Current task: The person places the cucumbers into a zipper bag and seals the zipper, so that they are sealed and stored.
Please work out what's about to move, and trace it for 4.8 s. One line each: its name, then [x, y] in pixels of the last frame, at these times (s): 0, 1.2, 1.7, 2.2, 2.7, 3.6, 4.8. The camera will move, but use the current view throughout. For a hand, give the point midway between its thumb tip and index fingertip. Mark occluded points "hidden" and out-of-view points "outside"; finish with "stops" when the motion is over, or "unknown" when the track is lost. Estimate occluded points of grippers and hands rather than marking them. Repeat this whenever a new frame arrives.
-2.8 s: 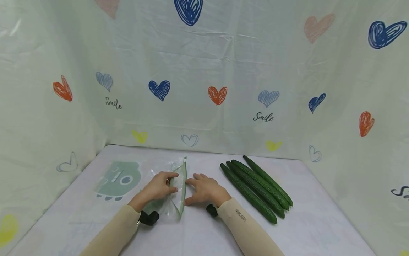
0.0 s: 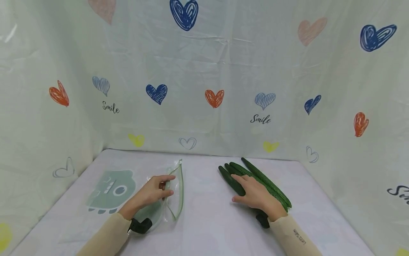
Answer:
long green cucumber: [245, 196] [242, 195] [218, 202] [200, 210] [191, 213] [175, 210] [158, 211]
right hand: [230, 189] [233, 192] [213, 204] [196, 213] [194, 217] [200, 212] [189, 211]

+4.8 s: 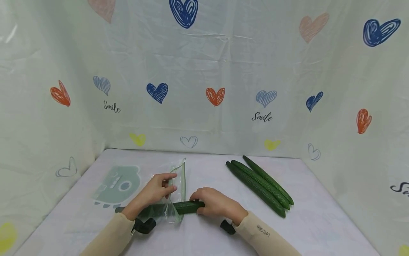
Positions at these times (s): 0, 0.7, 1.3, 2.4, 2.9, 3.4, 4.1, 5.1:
long green cucumber: [160, 209] [153, 205] [143, 205] [143, 202] [136, 204] [134, 205] [128, 206] [125, 206]
left hand: [174, 183] [173, 181] [170, 180] stops
right hand: [191, 209] [182, 206] [179, 209] [176, 203] [168, 203] [175, 205] [168, 205] [169, 204]

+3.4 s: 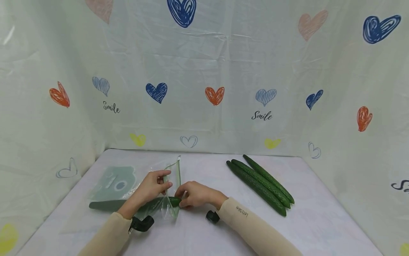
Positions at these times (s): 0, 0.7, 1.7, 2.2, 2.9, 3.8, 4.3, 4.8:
long green cucumber: [135, 205] [128, 206] stops
long green cucumber: [258, 187] [258, 187] [258, 187] [258, 187] [258, 187] [256, 188] [255, 189] [240, 190]
right hand: [175, 205] [168, 205] [170, 204] [186, 197] [234, 181] [247, 184] [247, 184] [233, 190]

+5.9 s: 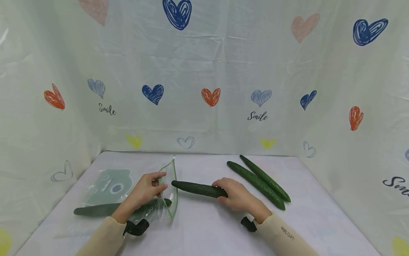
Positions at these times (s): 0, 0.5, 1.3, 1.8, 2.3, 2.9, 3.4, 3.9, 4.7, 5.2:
long green cucumber: [212, 191] [186, 190] [160, 194] [160, 194] [161, 194] [147, 195] [144, 196] [145, 196] [144, 196] [130, 195]
right hand: [213, 194] [188, 193] [170, 196] [184, 195] [189, 196] [171, 194] [171, 196] [181, 197] [176, 196] [163, 194]

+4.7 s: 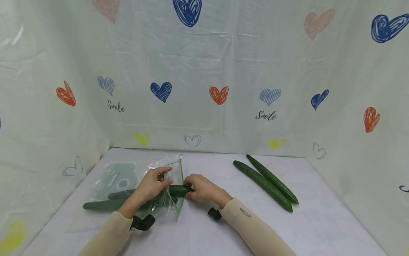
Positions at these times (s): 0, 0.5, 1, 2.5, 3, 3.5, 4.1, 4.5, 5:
long green cucumber: [151, 193] [137, 192] [136, 192] [131, 192] stops
long green cucumber: [265, 184] [265, 184] [265, 184] [265, 184] [265, 184] [265, 184] [265, 184] [263, 183] [234, 183]
right hand: [182, 194] [170, 192] [174, 193] [205, 179] [243, 175] [254, 180] [257, 179] [254, 179] [226, 182]

